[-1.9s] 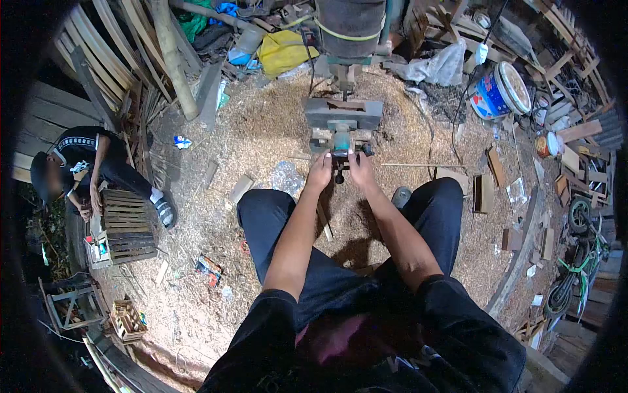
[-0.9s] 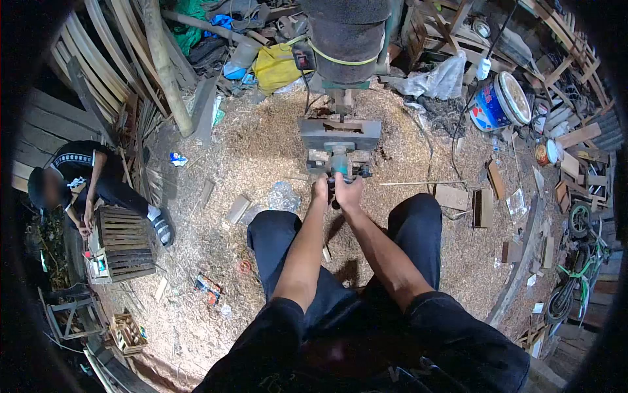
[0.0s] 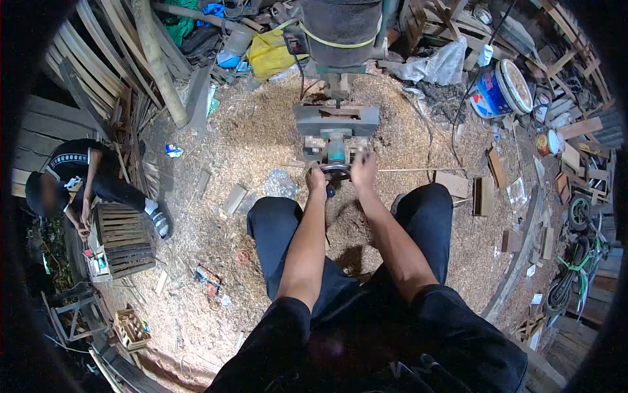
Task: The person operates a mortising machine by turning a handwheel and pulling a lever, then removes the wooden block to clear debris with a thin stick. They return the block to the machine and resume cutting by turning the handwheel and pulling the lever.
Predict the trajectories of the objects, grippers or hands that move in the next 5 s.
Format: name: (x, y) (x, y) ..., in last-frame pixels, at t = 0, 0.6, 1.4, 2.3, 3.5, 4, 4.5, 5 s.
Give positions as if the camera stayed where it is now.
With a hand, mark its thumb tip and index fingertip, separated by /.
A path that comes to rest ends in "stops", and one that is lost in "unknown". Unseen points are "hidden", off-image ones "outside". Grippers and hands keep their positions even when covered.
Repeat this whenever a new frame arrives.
grey slotted wooden block: (338, 117) (338, 117) (337, 114) (420, 131) (424, 134) (423, 142) (398, 147) (265, 166)
long thin wooden stick: (420, 169) (420, 169) (420, 169) (420, 169) (420, 169) (432, 167) (511, 132) (498, 211)
left hand: (314, 161)/(325, 165) (315, 161)/(321, 167) (304, 114)/(293, 117) (366, 133)/(366, 135) (417, 141)/(394, 121) (404, 139)/(397, 136) (346, 174)/(362, 164) (231, 214)/(250, 195)
right hand: (354, 154)/(361, 155) (348, 154)/(355, 153) (364, 120)/(380, 121) (440, 137)/(450, 140) (421, 177)/(419, 181) (426, 162)/(425, 162) (501, 122)/(497, 120) (442, 154)/(437, 137)

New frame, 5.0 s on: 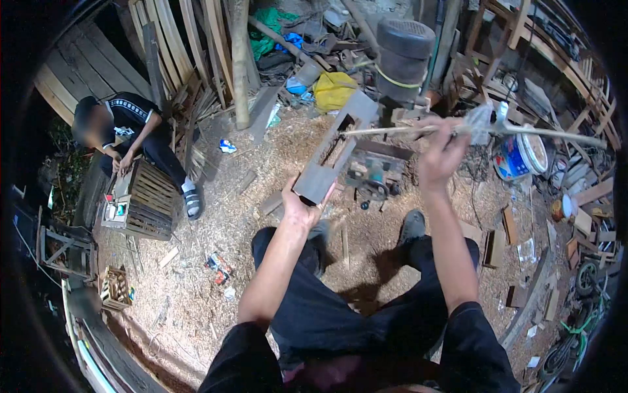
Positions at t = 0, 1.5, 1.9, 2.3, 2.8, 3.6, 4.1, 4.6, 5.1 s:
grey slotted wooden block: (336, 147) (314, 143) (315, 146) (319, 146) (320, 146) (312, 137) (318, 142) stops
long thin wooden stick: (471, 129) (421, 123) (410, 114) (411, 119) (407, 129) (415, 132) (414, 139) (406, 123) (412, 130)
left hand: (298, 176)/(316, 166) (282, 162)/(295, 156) (283, 162)/(296, 157) (287, 161)/(299, 157) (288, 161)/(302, 156) (277, 157)/(290, 152) (285, 159)/(297, 155) (288, 160)/(300, 156) (289, 162)/(303, 158)
right hand: (448, 123)/(446, 118) (381, 122)/(375, 120) (373, 124)/(366, 124) (369, 129)/(364, 129) (360, 138)/(355, 138) (374, 126)/(369, 123) (378, 132)/(371, 130) (375, 133)/(367, 134) (373, 136)/(367, 135)

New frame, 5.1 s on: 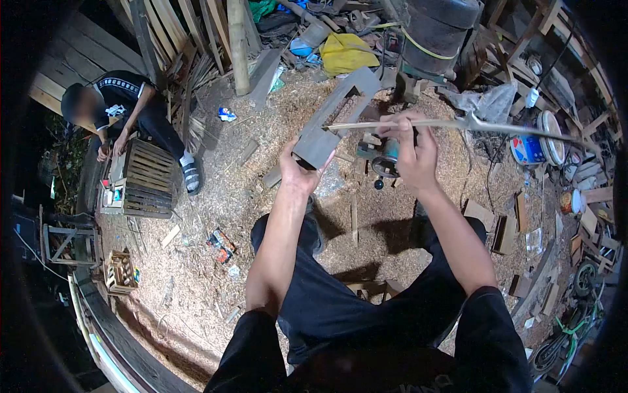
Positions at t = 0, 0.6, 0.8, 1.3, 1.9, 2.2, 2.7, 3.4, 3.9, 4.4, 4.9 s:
grey slotted wooden block: (336, 117) (341, 119) (340, 119) (308, 107) (274, 88) (331, 114) (380, 145) (348, 141) (408, 156) (381, 196) (320, 175)
long thin wooden stick: (465, 125) (482, 115) (470, 143) (481, 117) (482, 100) (446, 150) (493, 204) (507, 127) outside (268, 147) (443, 139)
left hand: (295, 139)/(311, 133) (299, 138)/(314, 132) (298, 135)/(313, 130) (292, 133)/(262, 129) (201, 151)/(220, 127) (222, 127)/(256, 115) (248, 115)/(301, 133) (251, 173)/(216, 99) (342, 188)/(322, 140) (326, 193)/(359, 163) (287, 174)/(322, 151)
right hand: (405, 118)/(396, 115) (424, 105)/(419, 100) (412, 112)/(406, 110) (445, 106)/(433, 105) (458, 110)/(442, 111) (464, 43)/(428, 78) (515, 105)/(474, 135) (456, 212)/(480, 118) (486, 234)/(516, 109) (390, 171)/(410, 114) (414, 189)/(410, 172)

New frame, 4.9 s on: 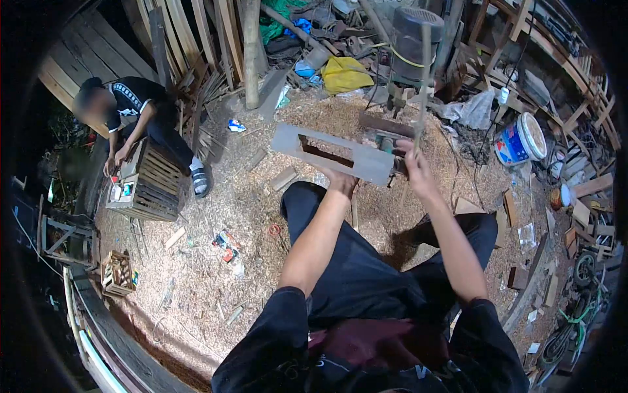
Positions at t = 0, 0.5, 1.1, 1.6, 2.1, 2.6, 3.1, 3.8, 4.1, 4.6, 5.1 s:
grey slotted wooden block: (332, 154) (347, 136) (402, 152) (429, 150) (434, 140) (420, 143) (393, 131) (393, 126) (404, 130) stops
long thin wooden stick: (422, 118) (420, 117) (432, 150) (461, 168) (467, 160) (453, 162) (424, 153) (425, 151) (435, 152) stops
left hand: (305, 154)/(333, 135) (315, 134)/(335, 124) (364, 142)/(366, 143) (400, 133)/(389, 131) (391, 151)/(380, 144) (391, 153)/(381, 143) (384, 138)/(370, 134) (370, 127)/(363, 122) (380, 132)/(374, 125) (383, 137)/(377, 126) (386, 132)/(377, 125)
right hand: (404, 153)/(401, 147) (391, 156)/(411, 133) (439, 160)/(437, 159) (461, 159)/(450, 165) (461, 148)/(454, 152) (445, 144)/(445, 152) (420, 130)/(426, 142) (420, 132)/(421, 139) (428, 134)/(429, 142) stops

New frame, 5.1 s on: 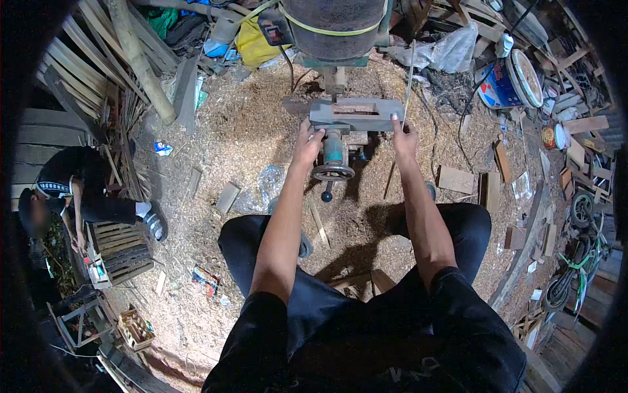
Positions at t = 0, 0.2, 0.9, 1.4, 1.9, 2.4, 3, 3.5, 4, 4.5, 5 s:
grey slotted wooden block: (356, 114) (356, 113) (424, 135) (388, 200) (355, 158) (394, 128) (393, 117) (366, 115) (353, 113) stops
long thin wooden stick: (404, 118) (404, 115) (476, 117) (428, 100) (405, 130) (407, 162) stops
left hand: (324, 130)/(312, 117) (321, 126)/(312, 114) (394, 138)/(385, 111) (394, 186)/(368, 124) (312, 144)/(313, 134) (333, 129)/(327, 130) (334, 127)/(308, 119) (330, 115)/(312, 115) (320, 116)/(307, 117) (322, 120)/(305, 116) (325, 119)/(308, 117)
right hand: (395, 115)/(396, 119) (396, 111)/(399, 119) (450, 122)/(469, 116) (413, 165)/(427, 129) (427, 155)/(415, 150) (439, 138)/(434, 133) (430, 119)/(433, 118) (400, 115)/(397, 116) (389, 111)/(389, 111) (392, 110)/(392, 111) (397, 113)/(397, 112)

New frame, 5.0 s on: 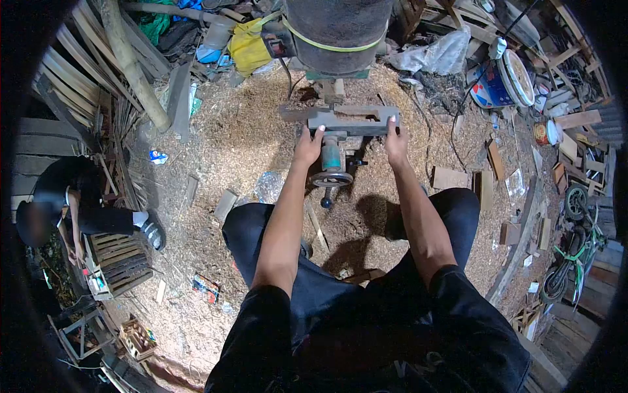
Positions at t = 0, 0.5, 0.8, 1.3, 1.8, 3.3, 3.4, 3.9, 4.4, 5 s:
left hand: (322, 127)/(305, 124) (324, 155)/(313, 150) (302, 175)/(299, 177) (305, 173)/(296, 171) (305, 170)/(301, 168) (316, 167)/(310, 166) (315, 168)/(310, 166) (332, 188)/(317, 164) (329, 201)/(317, 171) (319, 196)/(314, 169)
right hand: (393, 119)/(392, 117) (365, 161)/(362, 159) (375, 145)/(346, 141) (394, 148)/(366, 147) (403, 150)/(374, 149) (352, 170)/(343, 176) (354, 172)/(345, 176) (360, 172)/(348, 175) (354, 172)/(346, 177) (350, 173)/(342, 177)

